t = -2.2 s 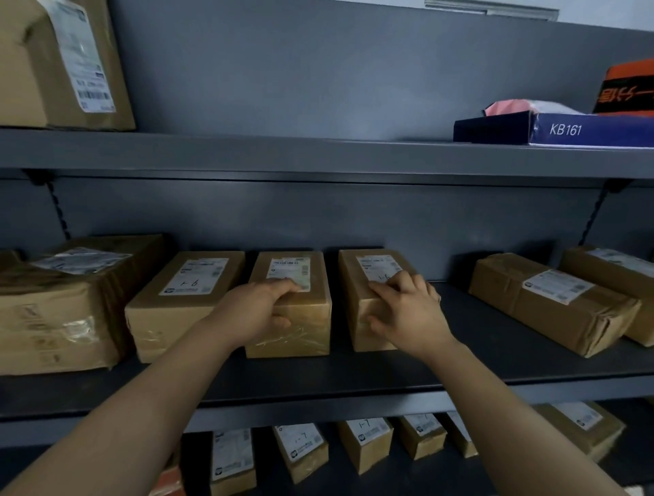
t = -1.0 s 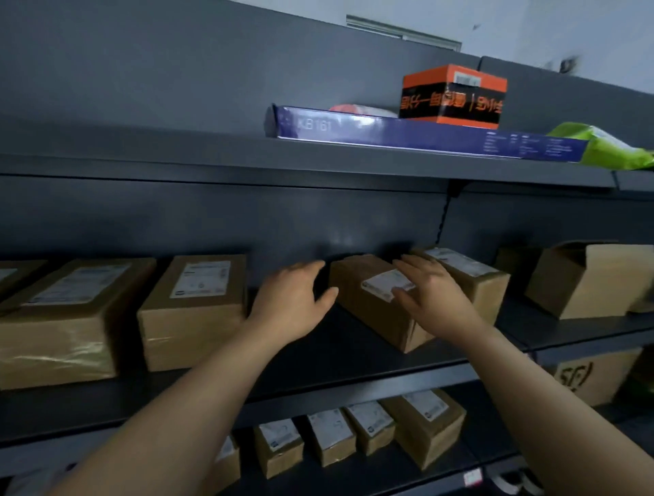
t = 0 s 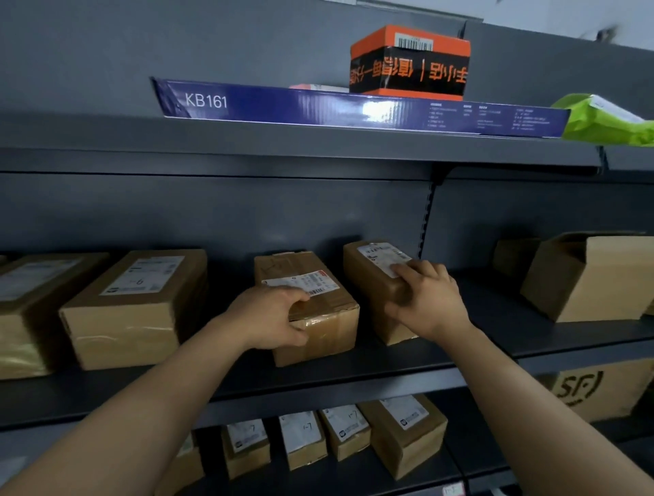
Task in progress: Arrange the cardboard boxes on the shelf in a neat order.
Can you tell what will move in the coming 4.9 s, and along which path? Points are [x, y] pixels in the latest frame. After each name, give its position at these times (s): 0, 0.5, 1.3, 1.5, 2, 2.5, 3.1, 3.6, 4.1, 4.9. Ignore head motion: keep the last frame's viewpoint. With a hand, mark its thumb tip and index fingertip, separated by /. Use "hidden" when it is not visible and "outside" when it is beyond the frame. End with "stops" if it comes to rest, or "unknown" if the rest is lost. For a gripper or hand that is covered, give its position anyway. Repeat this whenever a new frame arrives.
brown taped box with crosswise label: [306, 305] [253, 305] [256, 300] [257, 301] [257, 301] [257, 301] hidden hidden hidden hidden
tall narrow cardboard box: [382, 288] [333, 288] [327, 287] [323, 288] [323, 288] hidden hidden hidden hidden hidden
taller small cardboard box marked 1-7: [184, 462] [184, 462] [184, 462] [184, 462] [184, 462] [184, 462] [184, 462] [184, 462] [184, 462] [171, 442]
left hand: [312, 336]/[313, 289] [249, 339]/[251, 294] [248, 332]/[254, 286] [239, 316]/[234, 279] outside/[22, 484] outside outside outside outside outside/[89, 459]
right hand: [384, 303]/[392, 263] [311, 300]/[329, 261] [305, 300]/[324, 262] [307, 299]/[317, 268] [117, 457]/[129, 410] outside outside outside outside [164, 483]/[163, 440]

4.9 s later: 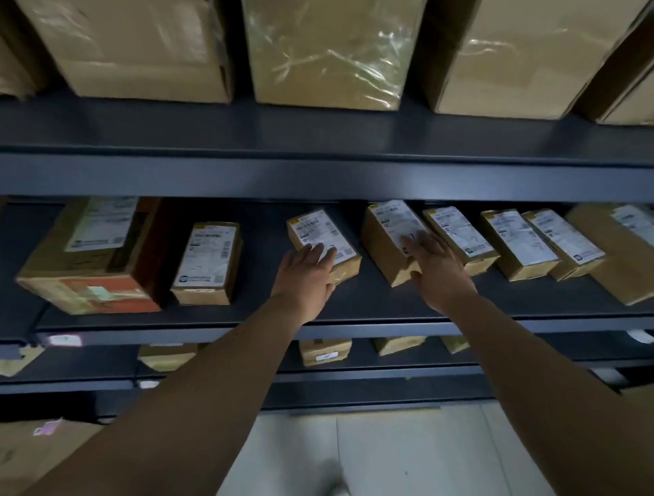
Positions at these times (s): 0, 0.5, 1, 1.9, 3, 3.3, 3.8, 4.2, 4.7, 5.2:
small cardboard box marked 1-7: [323, 244] [303, 257] [274, 265] [270, 261] stops
taller small cardboard box marked 1-7: [396, 239] [366, 248] [336, 260] [328, 254] stops
small cardboard box with white label: [462, 239] [462, 239] [462, 239] [462, 239] [417, 257] [389, 260] stops
small cardboard box with wide label: [518, 243] [518, 243] [518, 243] [518, 243] [470, 254] [453, 253] [442, 258] stops
small cardboard box with yellow-cornered label: [563, 242] [563, 242] [563, 242] [563, 242] [563, 242] [563, 242] [563, 242] [563, 242] [561, 239] [514, 255]
medium wide cardboard box: [618, 248] [618, 248] [618, 248] [618, 248] [618, 248] [618, 248] [618, 248] [618, 248] [630, 244] [595, 246]
left hand: [332, 278]/[333, 241] [289, 289]/[311, 258] [258, 286]/[286, 260] [377, 267]/[373, 245] [422, 282]/[440, 253] [391, 285]/[410, 254] [390, 283]/[407, 256] [519, 269]/[511, 239] [596, 271]/[587, 241] [541, 284]/[541, 262]
right hand: [416, 271]/[406, 234] [374, 272]/[368, 248] [336, 283]/[328, 254] [438, 282]/[442, 251] [496, 279]/[487, 258] [470, 281]/[465, 261] [456, 283]/[451, 263] [574, 262]/[576, 234] [651, 276]/outside [610, 291]/[621, 240]

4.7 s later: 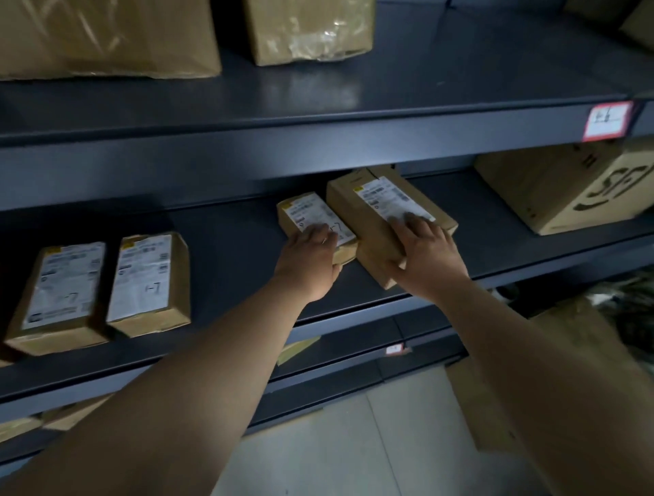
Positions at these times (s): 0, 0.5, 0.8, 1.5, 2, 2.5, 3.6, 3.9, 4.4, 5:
small cardboard box with yellow-cornered label: [317, 227] [261, 256] [231, 269] [229, 258] [229, 258] [229, 258] hidden hidden hidden hidden
medium wide cardboard box: [389, 220] [347, 230] [314, 238] [306, 241] [306, 241] hidden hidden hidden hidden hidden
long cardboard box with printed barcode: [82, 410] [82, 410] [82, 410] [82, 410] [82, 410] [82, 410] [82, 410] [82, 410] [66, 390] [70, 382]
cardboard box with upside-down label: [207, 371] [207, 371] [207, 371] [207, 371] [207, 371] [207, 371] [207, 371] [207, 371] [182, 346] [174, 356]
left hand: [340, 259]/[335, 226] [270, 290]/[274, 261] [223, 306]/[237, 277] [221, 307]/[223, 282] outside/[23, 481] outside outside outside [61, 433]/[57, 398] [54, 416]/[75, 384]
right hand: [382, 258]/[392, 212] [339, 284]/[342, 223] [297, 287]/[298, 238] [273, 305]/[281, 262] [116, 457]/[122, 417] outside outside outside [146, 394]/[145, 360] [160, 388]/[155, 368]

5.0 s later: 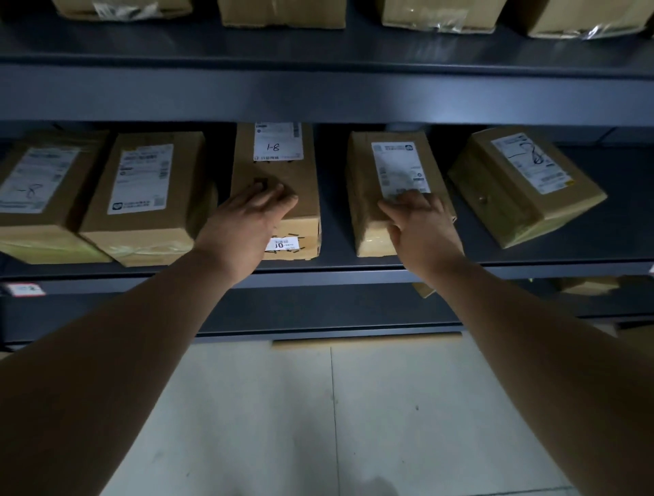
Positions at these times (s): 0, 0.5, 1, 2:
cardboard box with upside-down label: [399, 191] [368, 201] [381, 200] [374, 200]
cardboard box with scribbled 8: [525, 184] [525, 184] [525, 184] [475, 198]
left hand: [261, 224]/[291, 188] [253, 238]/[280, 203] [376, 235]/[368, 193] [400, 234]/[396, 198]
right hand: [393, 222]/[381, 197] [364, 237]/[347, 213] [462, 223]/[461, 185] [477, 236]/[460, 217]

